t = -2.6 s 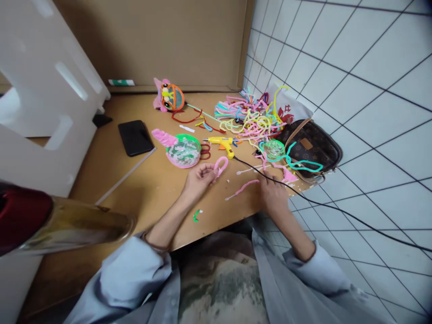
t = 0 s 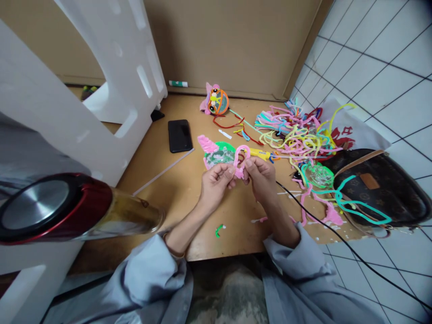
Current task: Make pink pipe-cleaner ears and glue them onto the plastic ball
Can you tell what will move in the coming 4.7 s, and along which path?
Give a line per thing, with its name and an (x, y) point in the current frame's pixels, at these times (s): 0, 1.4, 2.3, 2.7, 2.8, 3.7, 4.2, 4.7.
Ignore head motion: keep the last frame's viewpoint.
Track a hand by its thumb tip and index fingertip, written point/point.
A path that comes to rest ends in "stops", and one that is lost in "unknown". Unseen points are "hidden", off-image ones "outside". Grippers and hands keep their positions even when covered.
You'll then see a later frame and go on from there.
crinkled pink pipe cleaner: (241, 160) (246, 154) (233, 161) (233, 167) (235, 169) (249, 185) (256, 200) (249, 198)
left hand: (238, 168)/(236, 174) (240, 172)/(232, 165) (238, 169)/(233, 168) (236, 165)/(232, 168) (236, 166)/(232, 168) (255, 191)/(250, 185) (259, 193)/(262, 195) (248, 176)/(249, 185)
right hand: (246, 159)/(245, 175) (239, 164)/(245, 173) (245, 171)/(247, 179) (260, 180)/(260, 185) (253, 190)/(253, 195) (259, 192)/(258, 194) (261, 197)/(255, 206) (262, 212)/(264, 217)

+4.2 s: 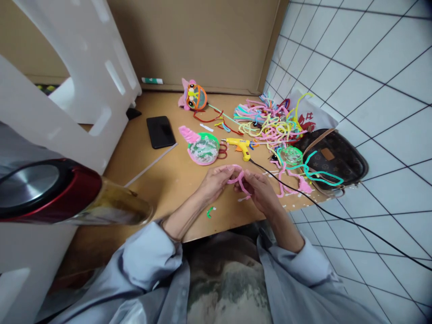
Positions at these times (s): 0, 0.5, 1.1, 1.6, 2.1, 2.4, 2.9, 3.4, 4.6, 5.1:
crinkled pink pipe cleaner: (238, 176) (232, 177) (233, 185) (227, 219) (237, 193) (240, 208) (245, 201) (251, 183) hidden hidden
left hand: (239, 168)/(243, 172) (229, 158)/(231, 166) (227, 157)/(227, 158) (250, 188)/(254, 184) (206, 209)/(209, 215) (195, 227)/(202, 228) (199, 219)/(206, 218) (202, 201)/(206, 201) (238, 174)/(247, 170) (239, 175)/(248, 171)
right hand: (241, 172)/(238, 183) (244, 186)/(247, 192) (265, 198)/(263, 205) (247, 189)/(243, 195) (265, 181)/(264, 188) (278, 195)/(274, 199) (290, 188)/(283, 190) (305, 176)/(298, 177) (304, 129)/(303, 128) unknown

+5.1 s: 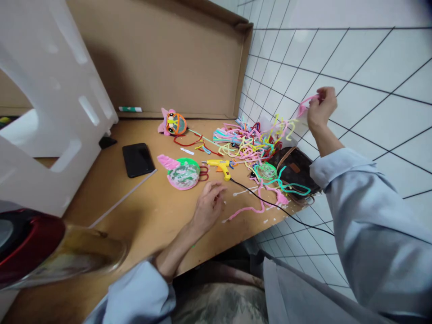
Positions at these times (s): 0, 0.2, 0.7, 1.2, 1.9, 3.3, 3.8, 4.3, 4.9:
bent pink pipe cleaner: hidden (298, 112) (294, 117) (286, 119) (255, 127) (243, 123) hidden hidden hidden

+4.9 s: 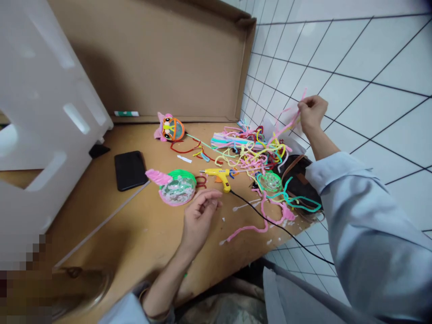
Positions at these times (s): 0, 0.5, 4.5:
right hand: (298, 101)/(293, 106) (268, 128)/(259, 127) (245, 112)/(245, 112)

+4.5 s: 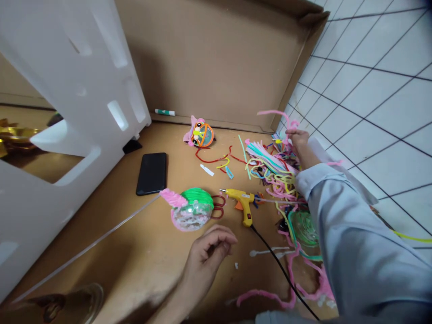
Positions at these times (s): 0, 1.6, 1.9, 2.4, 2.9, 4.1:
long pink pipe cleaner: hidden (277, 152) (373, 94) (247, 187) (210, 263) (207, 283)
left hand: (229, 242)/(237, 248) (237, 259)/(249, 262) (239, 258)/(250, 261) (206, 253)/(203, 223) (160, 258)/(183, 250) (158, 272)/(153, 248)
right hand: (287, 128)/(287, 128) (277, 150)/(281, 154) (365, 82)/(339, 101) (247, 163)/(228, 178) (237, 251)/(239, 261) (261, 273)/(249, 268)

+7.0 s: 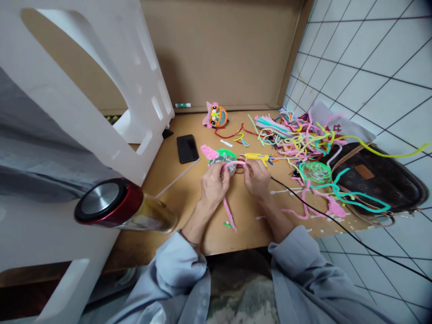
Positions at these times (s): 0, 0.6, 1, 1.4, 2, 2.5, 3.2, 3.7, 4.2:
long pink pipe cleaner: (223, 184) (223, 187) (223, 187) (225, 190) (239, 191) (242, 188) (242, 191) stops
left hand: (227, 169)/(229, 165) (227, 168)/(229, 166) (227, 169)/(229, 167) (226, 169)/(229, 170) (224, 163)/(223, 168) stops
right hand: (245, 165)/(241, 165) (244, 167)/(240, 167) (244, 167)/(241, 169) (244, 169)/(243, 172) (237, 169)/(242, 171) (234, 171)/(239, 173) stops

